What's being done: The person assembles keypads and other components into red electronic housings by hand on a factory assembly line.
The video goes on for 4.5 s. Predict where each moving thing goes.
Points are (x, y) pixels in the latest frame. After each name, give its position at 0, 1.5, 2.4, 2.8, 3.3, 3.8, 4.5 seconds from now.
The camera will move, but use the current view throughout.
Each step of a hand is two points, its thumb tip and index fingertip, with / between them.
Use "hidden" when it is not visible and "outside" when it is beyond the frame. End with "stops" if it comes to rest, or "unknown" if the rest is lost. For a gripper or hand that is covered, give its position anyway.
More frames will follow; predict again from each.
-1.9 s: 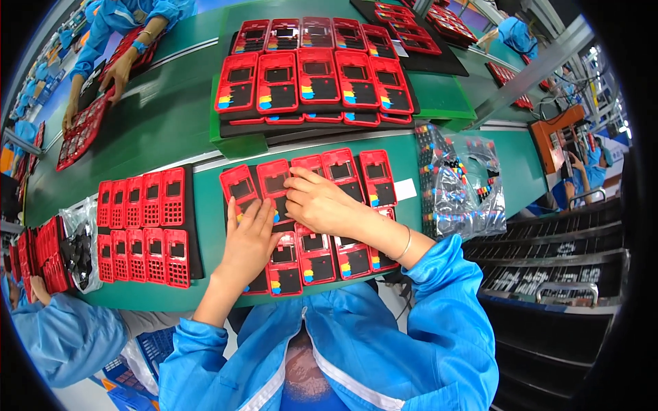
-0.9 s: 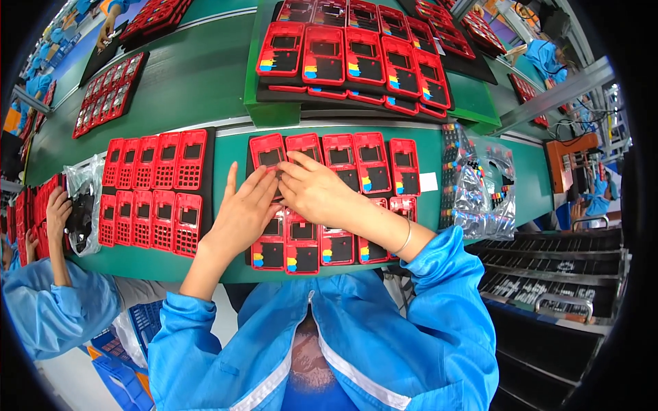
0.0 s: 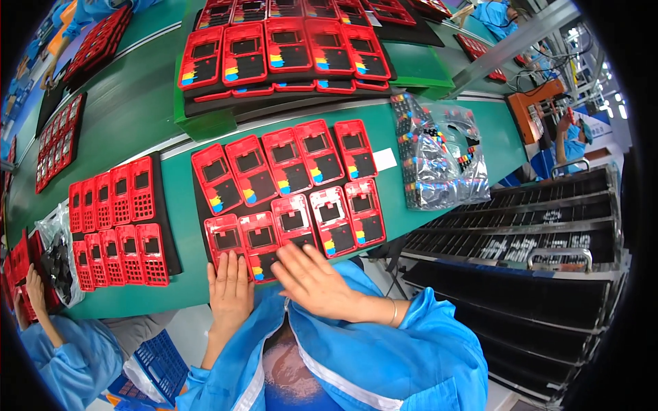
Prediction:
black tray of red housings: (289, 196) (289, 196) (289, 196) (289, 196) (291, 196) (299, 221) (306, 35)
left hand: (249, 282)/(242, 258) (341, 259)/(341, 228) (265, 283)/(258, 261) (250, 287)/(238, 264) (227, 253)/(197, 227) (232, 289)/(189, 237) (193, 72)/(179, 37)
right hand: (284, 292)/(278, 260) (347, 256)/(355, 230) (349, 260)/(349, 239) (278, 283)/(270, 271) (368, 192)/(385, 169) (375, 209)/(375, 184) (405, 46)/(400, 34)

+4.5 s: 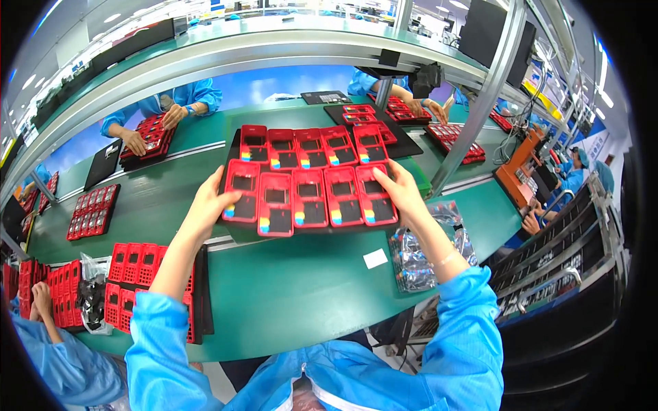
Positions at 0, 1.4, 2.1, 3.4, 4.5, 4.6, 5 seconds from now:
black tray of red housings: (309, 175) (301, 158) stops
black tray of red housings: (147, 288) (152, 294) (293, 292) (315, 283) stops
bunch of black rubber keypads: hidden hidden hidden (420, 242) (426, 234) (429, 236) (374, 256)
left hand: (241, 195)/(230, 166) (143, 353)/(130, 346) (208, 308)/(220, 291) (239, 315)/(233, 295) (239, 317)/(225, 297) (233, 316)/(218, 295) (273, 317)/(260, 284)
right hand: (375, 171)/(374, 161) (215, 298)/(220, 302) (370, 280)/(363, 285) (412, 261)/(427, 252) (421, 243)/(433, 228) (427, 242)/(440, 225) (375, 273)/(368, 246)

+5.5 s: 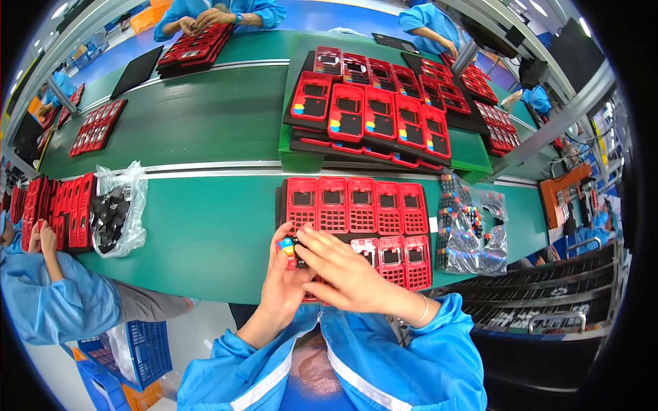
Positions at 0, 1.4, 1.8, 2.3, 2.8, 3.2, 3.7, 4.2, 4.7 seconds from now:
bunch of black rubber keypads: (294, 252) (258, 257) (260, 260) (260, 258) (265, 256) (269, 257) (281, 260) (283, 263) (287, 263)
black keypad with coloured keys: hidden hidden hidden (278, 265) (332, 222) stops
black keypad with coloured keys: hidden hidden hidden hidden hidden hidden hidden (306, 274) (332, 258)
left hand: (280, 251)/(289, 223) (244, 255)/(248, 239) (246, 256)/(250, 239) (263, 264)/(258, 241) (265, 256)/(259, 233) (264, 254)/(262, 234) (278, 261)/(278, 238) (292, 264)/(285, 242) (290, 257)/(285, 238)
right hand: (310, 276)/(300, 243) (305, 241)/(296, 227) (295, 242)/(294, 219) (291, 265)/(287, 249) (336, 220)/(335, 208) (342, 235)/(334, 218) (300, 268)/(295, 245) (317, 273)/(312, 259) (341, 258)/(342, 248)

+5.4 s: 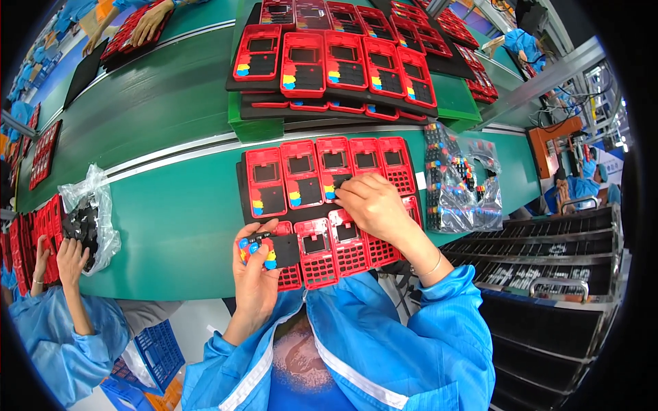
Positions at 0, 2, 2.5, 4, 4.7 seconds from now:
bunch of black rubber keypads: (265, 250) (276, 253) (276, 255) (284, 254) (285, 255)
left hand: (263, 245)/(255, 225) (279, 251)/(268, 228) (279, 252)/(270, 229) (277, 249)/(277, 235) (279, 249)/(279, 236)
right hand: (344, 203)/(340, 193) (381, 195)/(370, 180) (359, 200)/(346, 184) (405, 194)/(402, 188) (405, 196)/(400, 185)

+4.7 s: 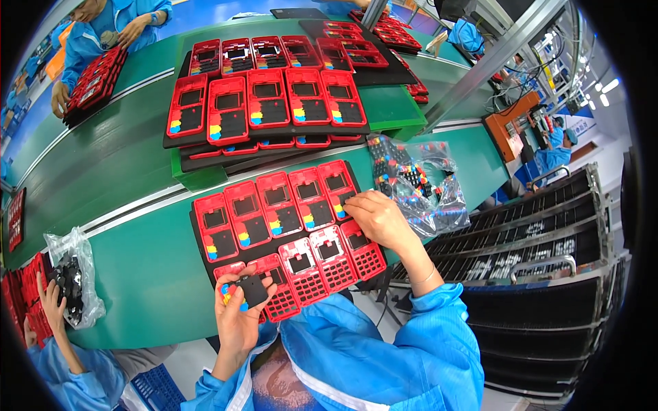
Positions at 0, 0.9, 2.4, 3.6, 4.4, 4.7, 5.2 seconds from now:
bunch of black rubber keypads: (245, 293) (202, 323) (230, 322) hidden hidden hidden hidden
left hand: (237, 288)/(236, 276) (212, 317)/(201, 310) (214, 322)/(218, 314) (288, 321)/(283, 298) (309, 313)/(309, 288) (310, 305)/(313, 279) (307, 304)/(314, 279)
right hand: (356, 217)/(348, 208) (252, 310)/(246, 299) (292, 316)/(278, 309) (320, 285)/(315, 267) (362, 245)/(363, 230) (425, 183)/(431, 177) (432, 185)/(437, 174)

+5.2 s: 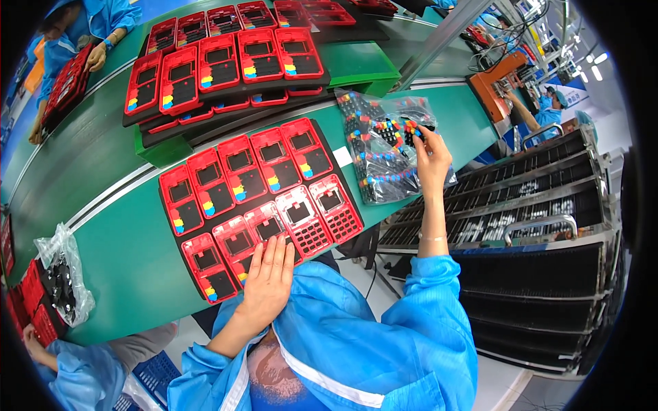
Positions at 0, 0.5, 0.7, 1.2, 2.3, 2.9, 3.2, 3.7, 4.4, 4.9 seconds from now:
black keypad with coloured keys: (414, 133) (337, 196) (302, 249) (313, 237) hidden hidden hidden hidden (314, 237) (314, 237)
black keypad with coloured keys: hidden (330, 193) (292, 251) (266, 250) (306, 245) (341, 227) stops
left hand: (284, 274)/(289, 246) (292, 273)/(284, 240) (283, 254)/(278, 226) (251, 253)/(253, 235) (294, 254)/(289, 226) (311, 260)/(320, 229) (312, 259)/(318, 229) (329, 253)/(338, 224) (317, 189)/(314, 160) (318, 193)/(314, 160)
right hand: (412, 140)/(416, 129) (346, 195)/(335, 177) (311, 243)/(297, 219) (322, 258)/(312, 249) (315, 243)/(310, 225) (347, 231)/(346, 211) (339, 250)/(336, 227) (346, 241)/(346, 221) (322, 183)/(319, 160) (321, 184)/(321, 163)

